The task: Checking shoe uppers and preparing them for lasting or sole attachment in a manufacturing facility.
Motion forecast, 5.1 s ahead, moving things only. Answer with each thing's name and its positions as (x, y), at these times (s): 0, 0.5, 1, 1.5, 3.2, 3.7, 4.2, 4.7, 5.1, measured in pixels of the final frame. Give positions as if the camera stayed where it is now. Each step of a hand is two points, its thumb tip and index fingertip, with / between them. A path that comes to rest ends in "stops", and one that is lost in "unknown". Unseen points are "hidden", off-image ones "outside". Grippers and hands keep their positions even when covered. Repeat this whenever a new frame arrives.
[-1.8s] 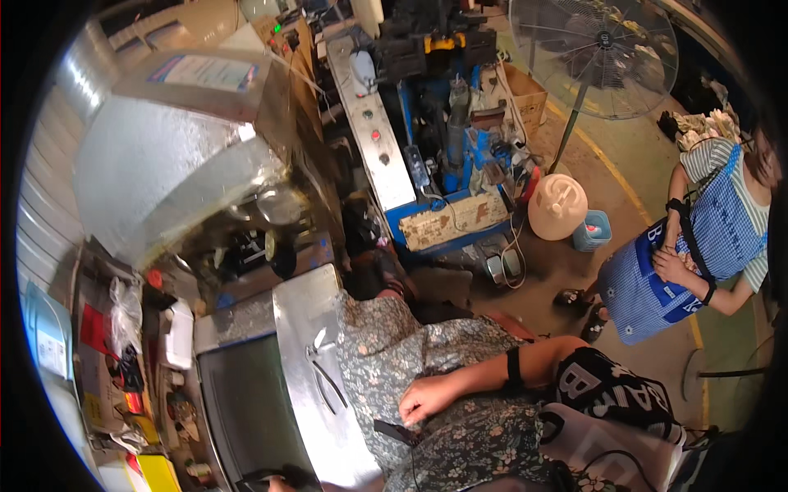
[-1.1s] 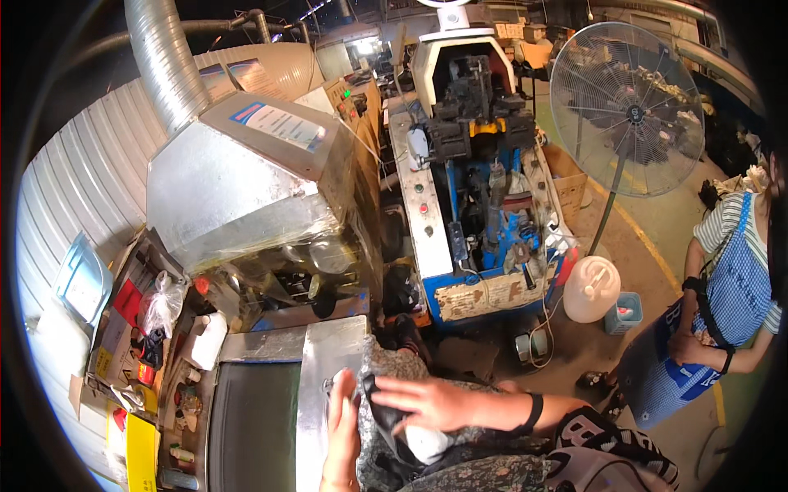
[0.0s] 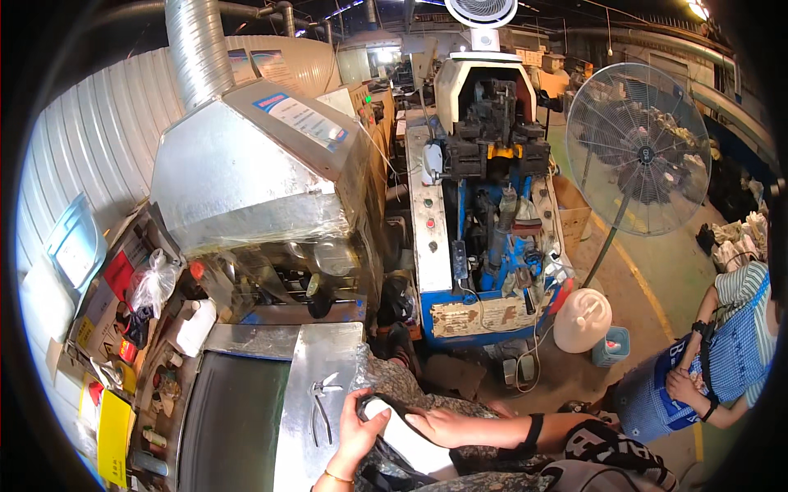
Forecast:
black shoe upper on a last with white insole: (404, 439) (390, 433) (363, 434) (368, 441) (404, 420) (350, 474) (289, 319) (310, 296) (303, 302)
left hand: (386, 412)/(367, 394) (359, 395)/(364, 382) (364, 438)/(338, 415) (337, 395)/(359, 386) (300, 387)/(318, 388) outside/(295, 488) (252, 326)/(235, 309) (293, 330)/(289, 311) (315, 350)/(304, 341)
right hand: (408, 417)/(403, 413) (409, 423)/(404, 404) (390, 437)/(398, 402) (403, 445)/(401, 420) (344, 481)/(321, 429) (385, 446)/(373, 444) (565, 396)/(569, 399) (542, 454)/(548, 450) (521, 443)/(521, 447)

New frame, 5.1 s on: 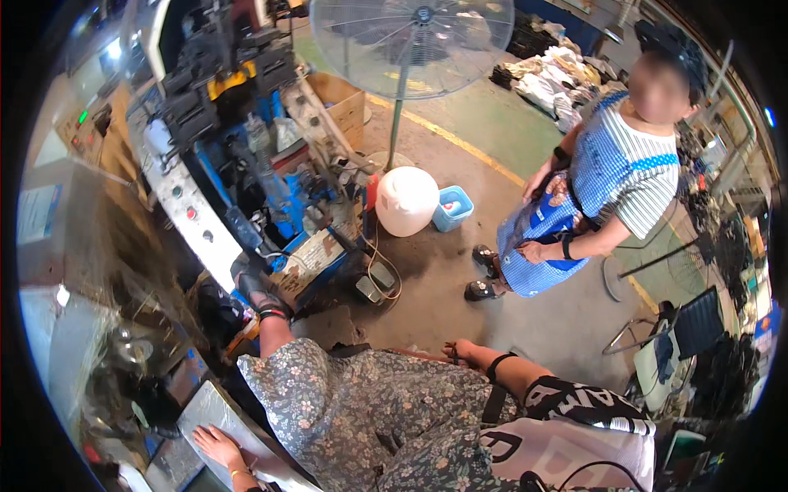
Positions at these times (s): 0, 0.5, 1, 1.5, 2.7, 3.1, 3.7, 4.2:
right hand: (441, 351)/(442, 352) (434, 364)/(436, 358) (450, 364)/(446, 364) (443, 361)/(446, 364) (439, 363)/(448, 363) (437, 361)/(445, 361) (437, 357)/(439, 358) (443, 352)/(443, 354)

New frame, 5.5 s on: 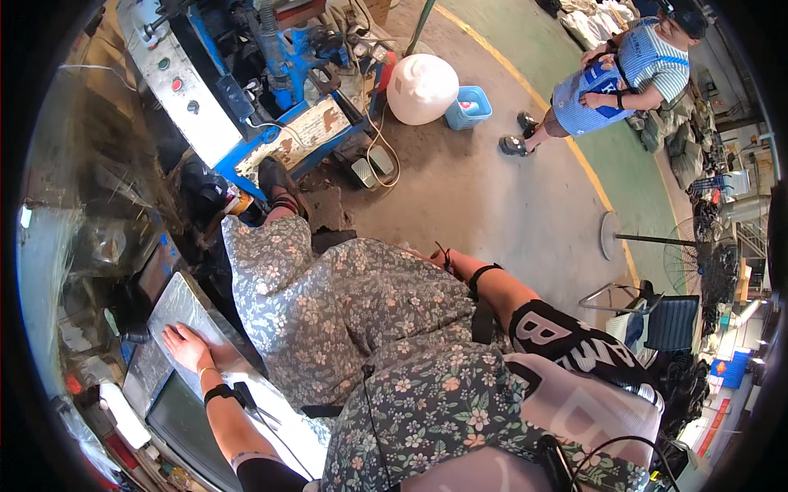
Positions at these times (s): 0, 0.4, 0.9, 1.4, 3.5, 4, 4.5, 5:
black shoe upper on a last with white insole: hidden hidden (225, 451) (225, 451) (298, 375) (303, 366) (292, 372) (295, 372)
left hand: (178, 324)/(165, 325) (176, 321)/(164, 322) (173, 276)/(158, 272) (185, 272)/(181, 264) (221, 412)/(230, 388) (273, 397)/(241, 392) (257, 386)/(224, 370) (252, 393)/(222, 367)
right hand: (430, 265)/(433, 270) (420, 265)/(432, 275) (447, 270)/(446, 267) (426, 222)/(423, 223) (302, 437)/(259, 438) (333, 385)/(302, 366) (276, 360)/(272, 354) (302, 382)/(270, 344)

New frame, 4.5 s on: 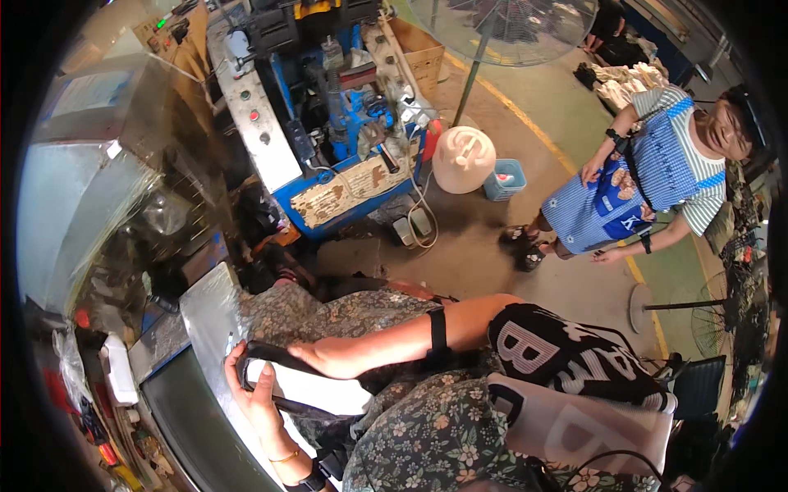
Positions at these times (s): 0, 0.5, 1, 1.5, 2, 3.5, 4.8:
black shoe upper on a last with white insole: (302, 384) (306, 386) (291, 390) (290, 387) (299, 388) (165, 276) (174, 273)
left hand: (267, 367)/(242, 346) (260, 371)/(241, 344) (265, 386)/(241, 370) (208, 380)/(219, 345) (241, 360)/(241, 339) (272, 350)/(250, 345) (362, 337)/(354, 322)
right hand: (292, 351)/(289, 353) (309, 380)/(290, 341) (289, 385)/(275, 338) (304, 390)/(289, 339) (247, 354)/(234, 353) (194, 286)/(190, 273) (349, 376)/(345, 374)

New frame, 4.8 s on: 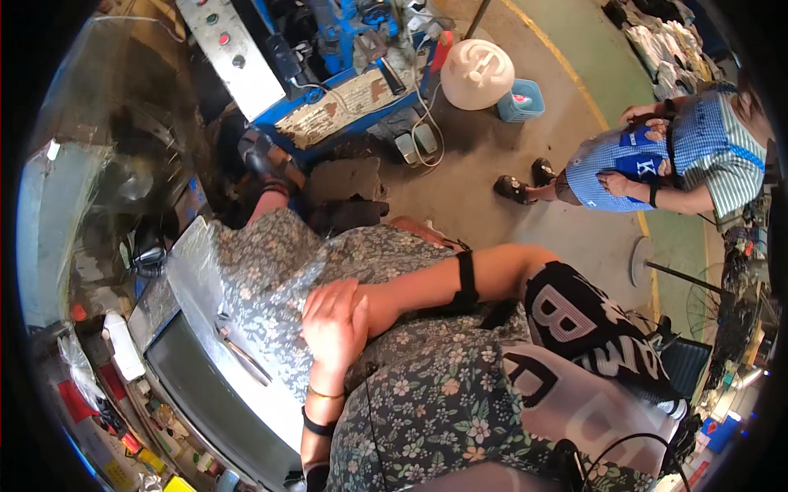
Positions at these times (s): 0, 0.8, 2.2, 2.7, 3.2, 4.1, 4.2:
left hand: (364, 302)/(355, 284) (380, 287)/(372, 269) (382, 294)/(372, 276) (375, 297)/(372, 284) (389, 281)/(380, 263) stops
right hand: (349, 338)/(345, 335) (353, 322)/(337, 314) (353, 327)/(350, 321) (355, 354)/(344, 351) (397, 339)/(384, 340) (356, 306)/(341, 299) (357, 306)/(342, 299)

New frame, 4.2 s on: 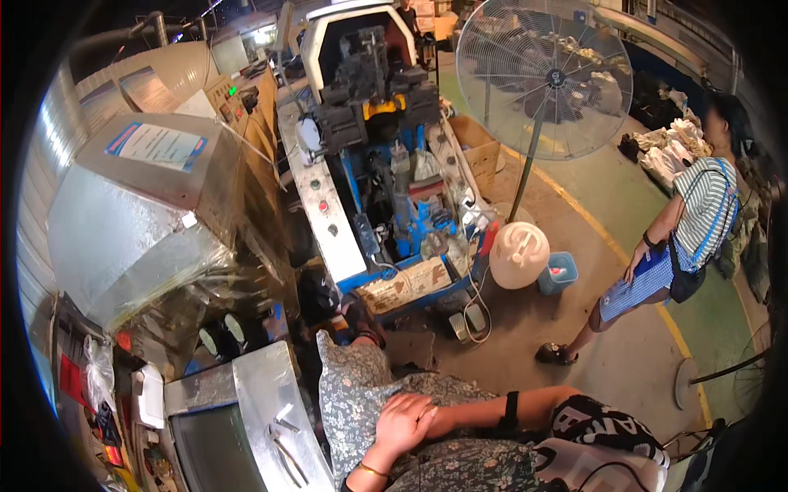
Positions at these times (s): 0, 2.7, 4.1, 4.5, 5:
black shoe upper on a last with white insole: hidden (231, 479) (332, 430) (331, 434) (322, 445)
left hand: (433, 411)/(428, 401) (249, 460)/(265, 457) (334, 422)/(299, 407) (310, 414)/(281, 398) (314, 437)/(287, 418)
right hand: (403, 434)/(391, 428) (280, 452)/(251, 422) (324, 424)/(307, 404) (356, 404)/(347, 399) (368, 447)/(352, 427)

